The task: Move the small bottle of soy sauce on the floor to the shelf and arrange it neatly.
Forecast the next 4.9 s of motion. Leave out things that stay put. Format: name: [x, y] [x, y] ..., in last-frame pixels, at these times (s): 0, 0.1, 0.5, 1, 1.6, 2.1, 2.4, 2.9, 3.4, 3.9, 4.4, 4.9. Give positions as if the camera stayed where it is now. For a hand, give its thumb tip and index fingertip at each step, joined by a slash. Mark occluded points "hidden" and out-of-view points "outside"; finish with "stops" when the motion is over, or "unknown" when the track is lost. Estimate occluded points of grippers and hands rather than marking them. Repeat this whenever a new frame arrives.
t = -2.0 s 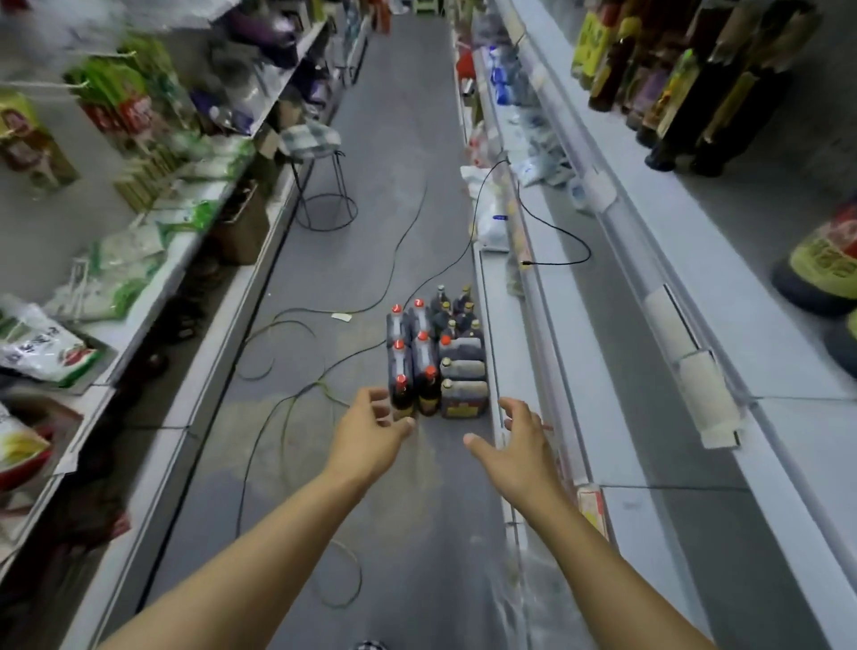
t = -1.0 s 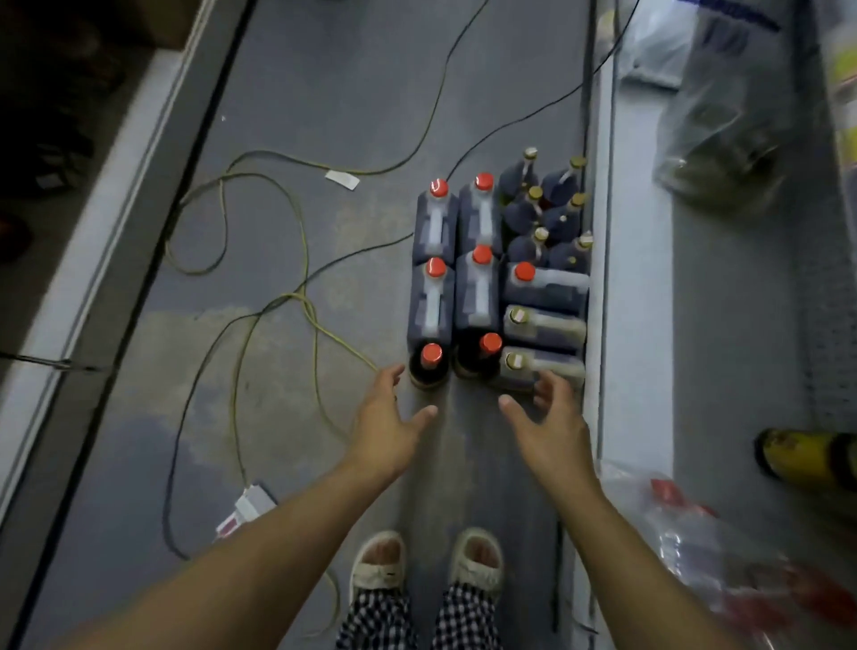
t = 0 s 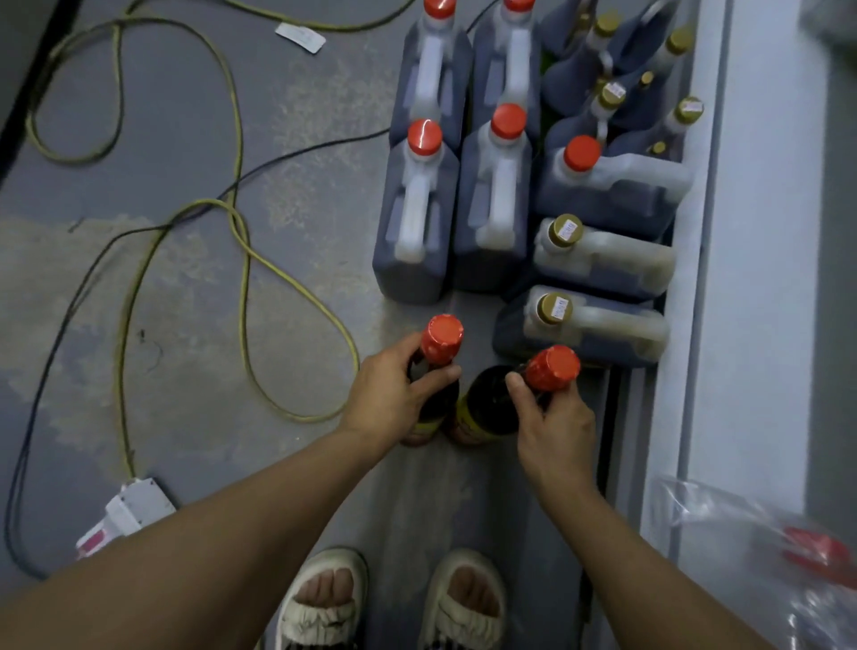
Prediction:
small red-capped soy sauce bottle: [431, 395] [442, 407] [445, 396] [513, 390] hidden hidden hidden hidden hidden hidden hidden hidden
small red-capped soy sauce bottle: [502, 399] [513, 410] [510, 397] [636, 414] hidden hidden hidden hidden hidden hidden hidden hidden
left hand: [459, 366]/[446, 352] [471, 372]/[458, 364] [487, 329]/[475, 337] [616, 148]/[572, 225] unknown
right hand: [509, 372]/[525, 368] [527, 382]/[541, 376] [532, 352]/[552, 331] [747, 140]/[690, 206] unknown

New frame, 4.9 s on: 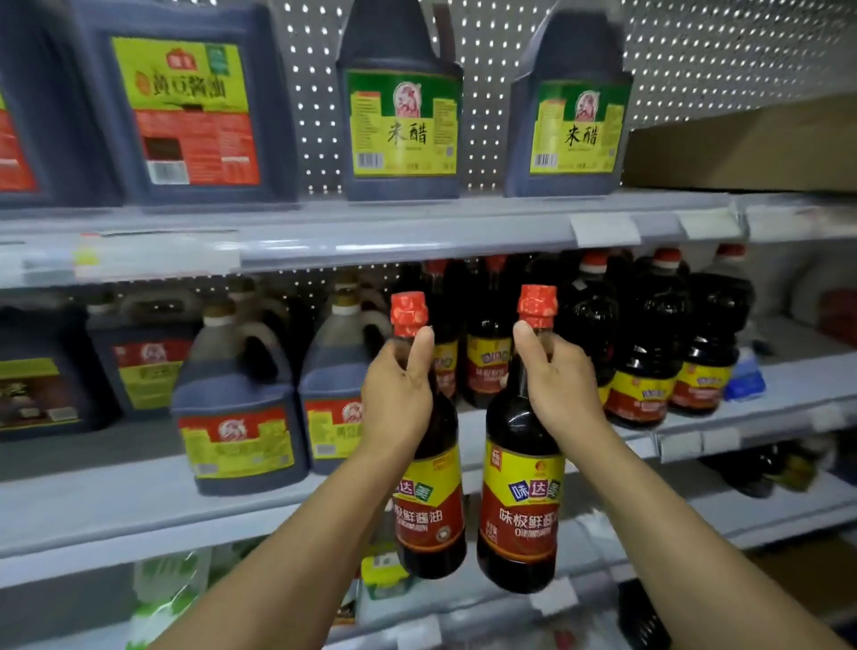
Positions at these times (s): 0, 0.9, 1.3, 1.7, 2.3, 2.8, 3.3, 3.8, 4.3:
small red-capped soy sauce bottle: [428, 464] [477, 358] [471, 361] [465, 364] [460, 366] [463, 362] [465, 362] [463, 363] [457, 366]
small red-capped soy sauce bottle: [524, 466] [527, 355] [515, 361] stops
left hand: [428, 326]/[429, 361] [462, 284]/[452, 299] [464, 297]/[459, 308] [465, 383]/[435, 367] [471, 435]/[431, 402] [474, 431]/[434, 402] stops
right hand: [518, 320]/[512, 356] [506, 283]/[513, 306] [504, 301]/[502, 308] [499, 413]/[526, 361] [486, 430]/[518, 377] [492, 432]/[518, 378] [493, 431]/[518, 380] [487, 429]/[518, 382] [488, 425]/[517, 391]

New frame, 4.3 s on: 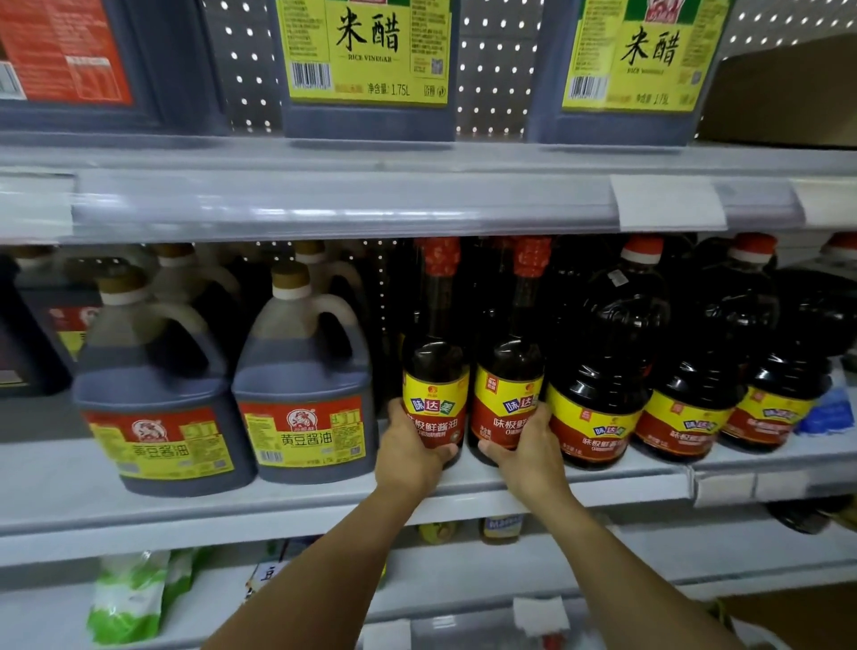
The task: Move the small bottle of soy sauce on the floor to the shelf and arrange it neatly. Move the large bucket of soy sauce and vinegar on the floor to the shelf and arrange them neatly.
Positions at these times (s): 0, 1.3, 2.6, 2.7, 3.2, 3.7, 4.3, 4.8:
small red-capped soy sauce bottle: [435, 375] [399, 396] hidden hidden hidden hidden hidden hidden
small red-capped soy sauce bottle: [510, 375] [469, 405] hidden hidden hidden hidden hidden hidden
left hand: [455, 445]/[411, 405] [187, 519]/[166, 478] outside outside outside outside outside outside
right hand: [476, 444]/[519, 403] [199, 487]/[250, 419] outside outside outside outside outside outside

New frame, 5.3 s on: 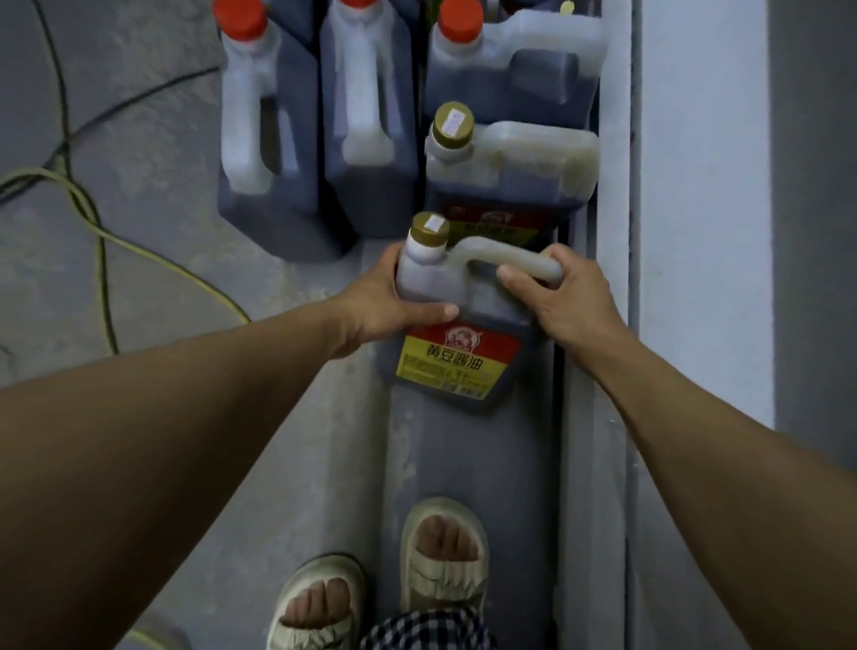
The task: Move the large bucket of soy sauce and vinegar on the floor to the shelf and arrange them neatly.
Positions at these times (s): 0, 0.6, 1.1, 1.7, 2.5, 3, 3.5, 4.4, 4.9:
rectangular gold-capped soy sauce jug: [462, 322] [446, 342] hidden hidden hidden hidden hidden hidden hidden
left hand: [454, 310]/[430, 251] [438, 311]/[405, 254] unknown
right hand: [498, 267]/[518, 275] [488, 243]/[522, 275] unknown

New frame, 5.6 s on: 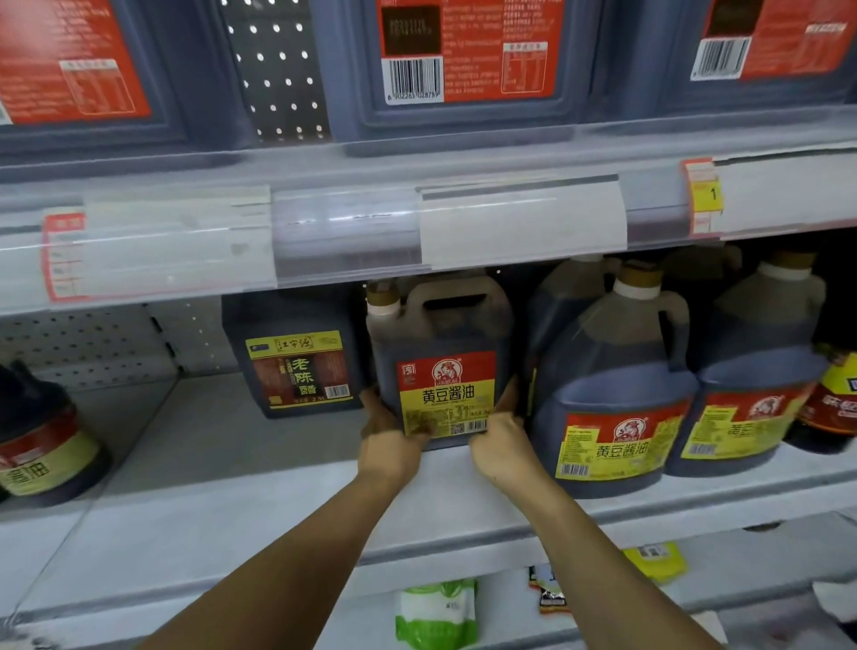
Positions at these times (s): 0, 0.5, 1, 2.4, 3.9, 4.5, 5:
rectangular gold-capped soy sauce jug: [443, 366] [445, 362] [405, 356] stops
left hand: [430, 426]/[384, 389] [426, 425]/[383, 386] [328, 460]/[300, 437] outside outside outside outside
right hand: [486, 436]/[518, 372] [473, 444]/[510, 382] [371, 467]/[411, 408] outside outside outside outside

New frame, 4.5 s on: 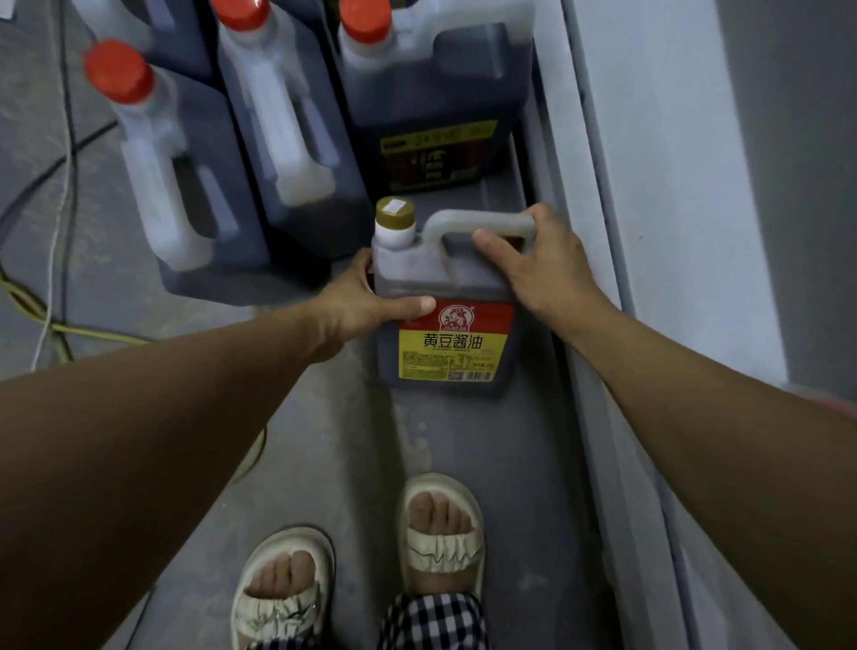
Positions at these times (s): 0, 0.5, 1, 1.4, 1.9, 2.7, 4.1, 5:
rectangular gold-capped soy sauce jug: [449, 302] [434, 321] hidden hidden hidden hidden hidden hidden
left hand: [446, 308]/[401, 251] [420, 319]/[382, 246] unknown
right hand: [478, 231]/[508, 230] [488, 218]/[526, 237] unknown

